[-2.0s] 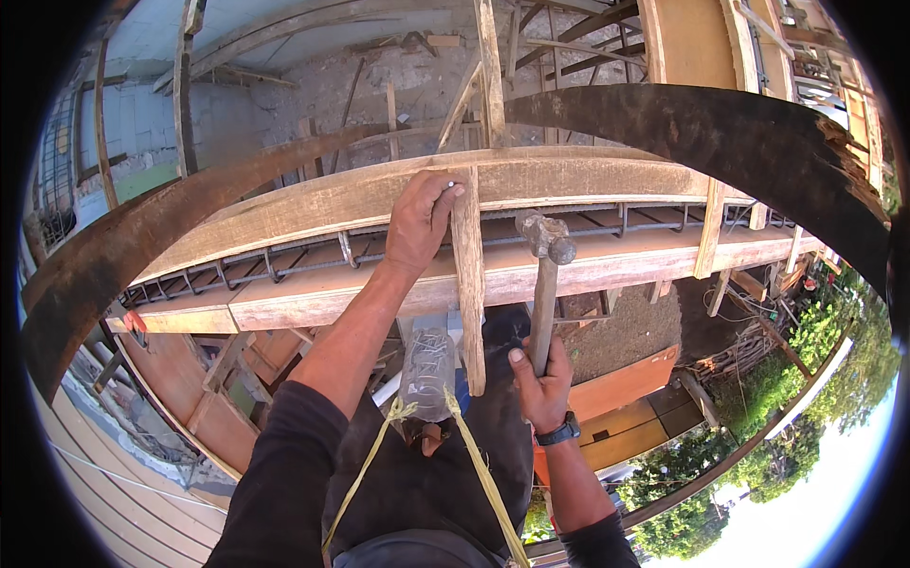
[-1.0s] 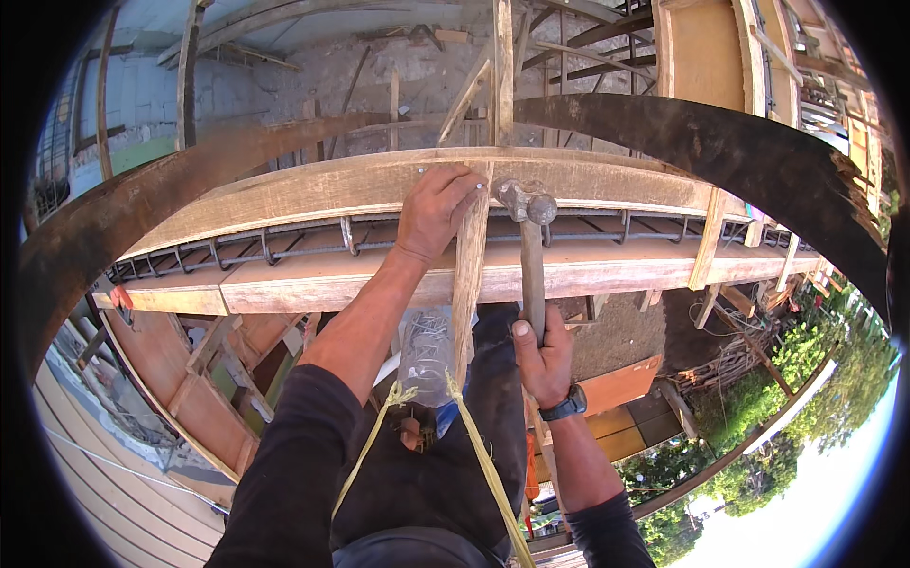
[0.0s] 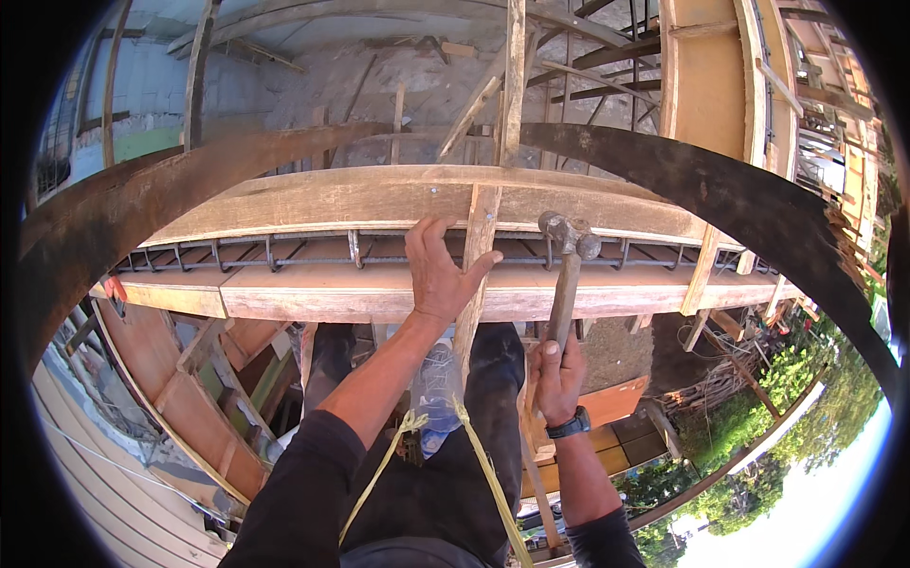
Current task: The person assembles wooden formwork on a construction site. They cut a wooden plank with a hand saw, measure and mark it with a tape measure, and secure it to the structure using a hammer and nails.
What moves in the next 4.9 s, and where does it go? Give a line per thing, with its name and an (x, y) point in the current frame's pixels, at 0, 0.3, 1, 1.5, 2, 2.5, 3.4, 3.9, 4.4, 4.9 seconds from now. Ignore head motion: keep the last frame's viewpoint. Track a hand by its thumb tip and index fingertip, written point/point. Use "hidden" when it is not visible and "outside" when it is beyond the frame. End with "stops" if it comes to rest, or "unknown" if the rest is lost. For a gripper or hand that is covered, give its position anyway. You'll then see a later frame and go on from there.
hammer with wooden handle: (567, 273) (562, 299) (567, 290) (560, 284) (548, 260) (578, 271) (569, 251) (607, 274) (550, 257) (592, 268)
short wooden strip: (473, 281) (475, 270) (484, 268) (486, 268) (495, 257) stops
left hand: (493, 256)/(451, 217) (499, 270)/(462, 267) (502, 270)/(470, 270) (506, 270)/(470, 268) (510, 269)/(478, 268) stops
right hand: (549, 341)/(543, 349) (548, 359)/(543, 369) (551, 357)/(547, 364) (538, 355)/(541, 355) (549, 322)/(558, 320) (566, 323)/(573, 313) (580, 310)/(572, 335) (580, 339)/(575, 336) (570, 333)/(572, 332) (576, 332)/(580, 338)

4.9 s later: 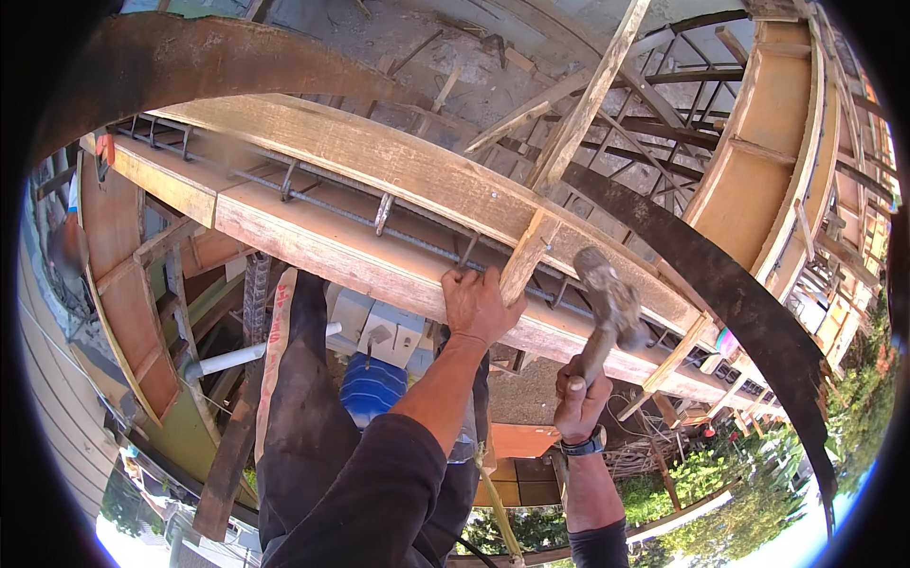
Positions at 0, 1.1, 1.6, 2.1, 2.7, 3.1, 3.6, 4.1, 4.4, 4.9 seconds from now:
hammer with wooden handle: (604, 327) (619, 385) (589, 278) (554, 292) (614, 329) (638, 345) (641, 358) stops
short wooden strip: (513, 280) (514, 280) (511, 278) (504, 280) (484, 279) (459, 320) (461, 305) (463, 310) (466, 303) (503, 307)
pink and teal tape measure: (727, 342) (727, 342) (727, 342) (727, 342) (727, 342) (727, 342) (727, 340) (712, 359) (561, 389) (516, 367)
left hand: (518, 296)/(494, 284) (519, 297)/(494, 284) (517, 298)/(493, 284) (510, 298)/(486, 287) (503, 290)/(475, 263) (491, 283)/(471, 245) (483, 281)/(463, 248) (489, 279)/(467, 254) (491, 281)/(468, 255) (502, 298)/(491, 275)
right hand: (573, 378)/(566, 383) (577, 376)/(571, 362) (576, 339)/(565, 346) (552, 339)/(545, 348) (601, 374)/(606, 379) (604, 360)/(620, 360) (710, 335)/(726, 350) (709, 359)/(713, 349) (573, 384)/(561, 358) (524, 356)/(517, 332)

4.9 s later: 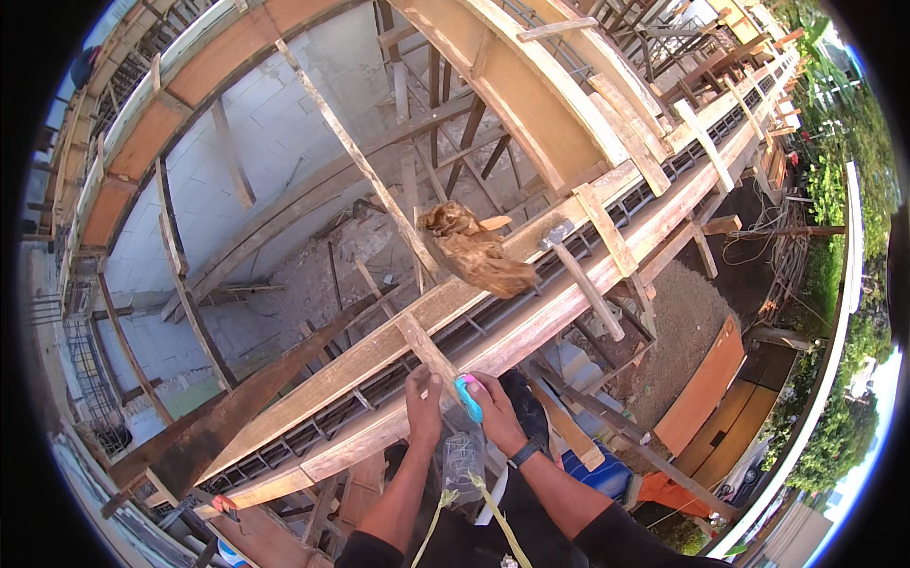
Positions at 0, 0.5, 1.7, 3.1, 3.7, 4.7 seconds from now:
pink and teal tape measure: (469, 398) (414, 428) (419, 490) (430, 476) (422, 463) (453, 434)
left hand: (433, 375)/(429, 368) (407, 402)/(420, 399) (429, 468)/(446, 463) (448, 460)/(463, 451) (438, 449)/(444, 441) (471, 423)/(466, 411)
right hand: (468, 387)/(465, 377) (421, 427)/(421, 408) (470, 505)/(463, 495) (490, 496)/(482, 489) (504, 514)/(492, 505) (452, 398)/(459, 390)

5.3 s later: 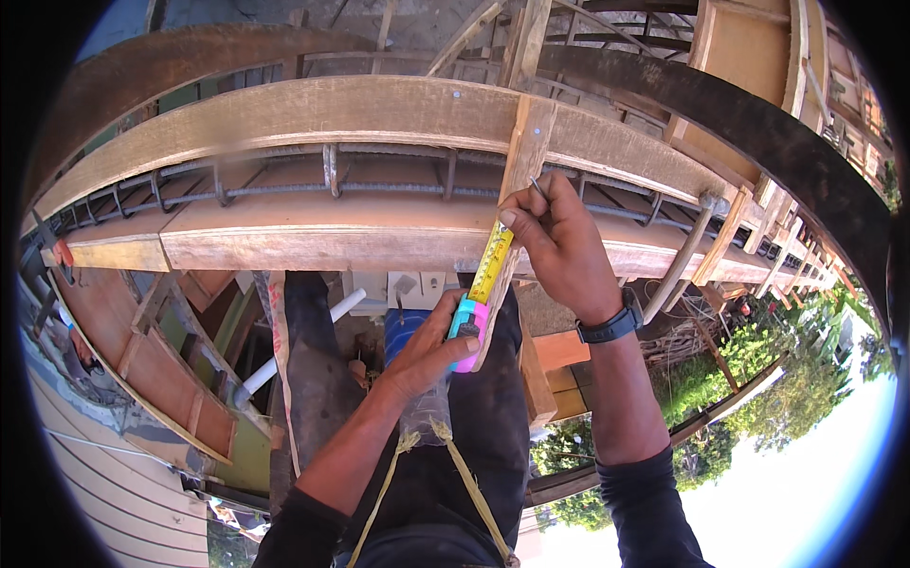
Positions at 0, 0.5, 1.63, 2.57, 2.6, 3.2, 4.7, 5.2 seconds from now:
pink and teal tape measure: (466, 335) (472, 320) (459, 329) (452, 326) (453, 321) (458, 340) (458, 349) (464, 346)
steel nail: (537, 186) (573, 200) hidden hidden hidden (549, 236) (606, 201) (563, 230)
left hand: (480, 341)/(476, 298) (484, 310)/(473, 291) (471, 301)/(467, 298) (434, 294)/(458, 310) (438, 294)/(457, 309) (487, 333)/(451, 316) (469, 337)/(459, 335) (475, 335)/(463, 329)
right hand: (510, 215)/(536, 213) (531, 214)/(555, 221) (476, 249)/(514, 264) (452, 351)/(480, 346) (458, 346)/(485, 340) (491, 257)/(534, 256) (604, 205)/(581, 211) (549, 243)/(550, 224)

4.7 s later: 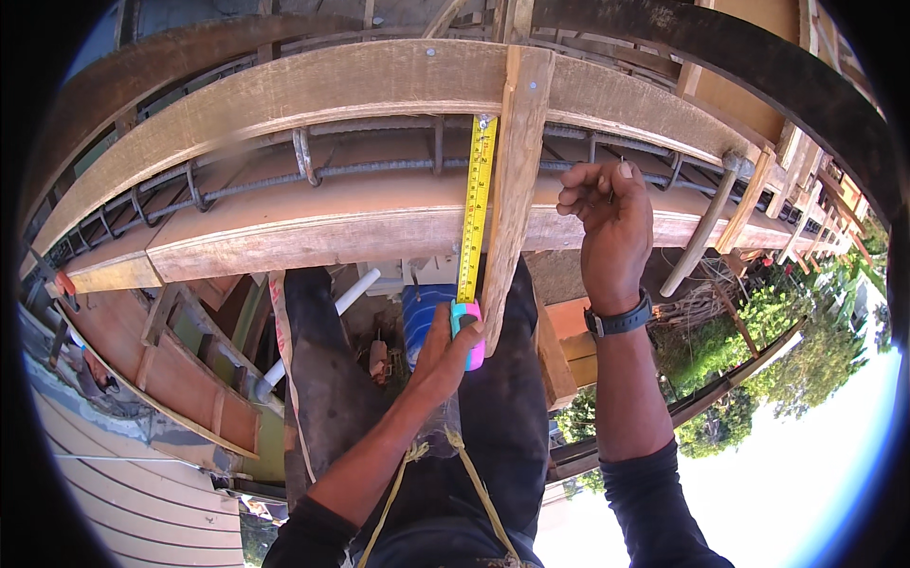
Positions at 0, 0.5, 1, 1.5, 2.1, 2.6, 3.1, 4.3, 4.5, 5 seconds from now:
steel nail: (623, 165) (574, 200) (566, 205) (554, 208) (542, 208) (551, 219) (550, 216) (519, 221) (560, 220) (511, 223)
right hand: (621, 169)/(594, 177) (560, 216)/(559, 194) (549, 223)/(551, 204) (542, 223)/(541, 204) (534, 227)/(532, 205) (540, 226)/(540, 215) (540, 225)/(540, 214) (524, 233)/(533, 227) (541, 232)/(549, 224) (514, 237)/(523, 231)

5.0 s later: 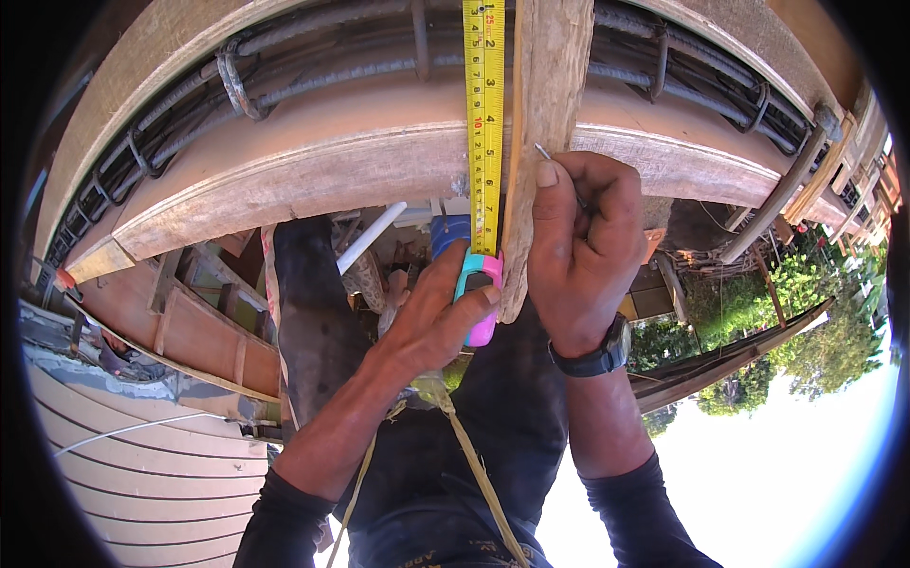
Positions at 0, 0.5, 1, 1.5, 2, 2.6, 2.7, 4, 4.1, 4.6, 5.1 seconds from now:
steel nail: (543, 152) (531, 143) (529, 142) (529, 142) (528, 144) (526, 141) (527, 142) (535, 141) (529, 140) (534, 139) (530, 169)
right hand: (548, 174)/(561, 165) (539, 163)/(553, 162) (536, 163)/(555, 161) (536, 162)/(554, 162) (536, 164)/(553, 164) (533, 162)/(551, 162) (534, 162)/(549, 164) (536, 162)/(547, 170) (531, 159)/(545, 169) (534, 164)/(546, 164) (525, 201)/(541, 178)

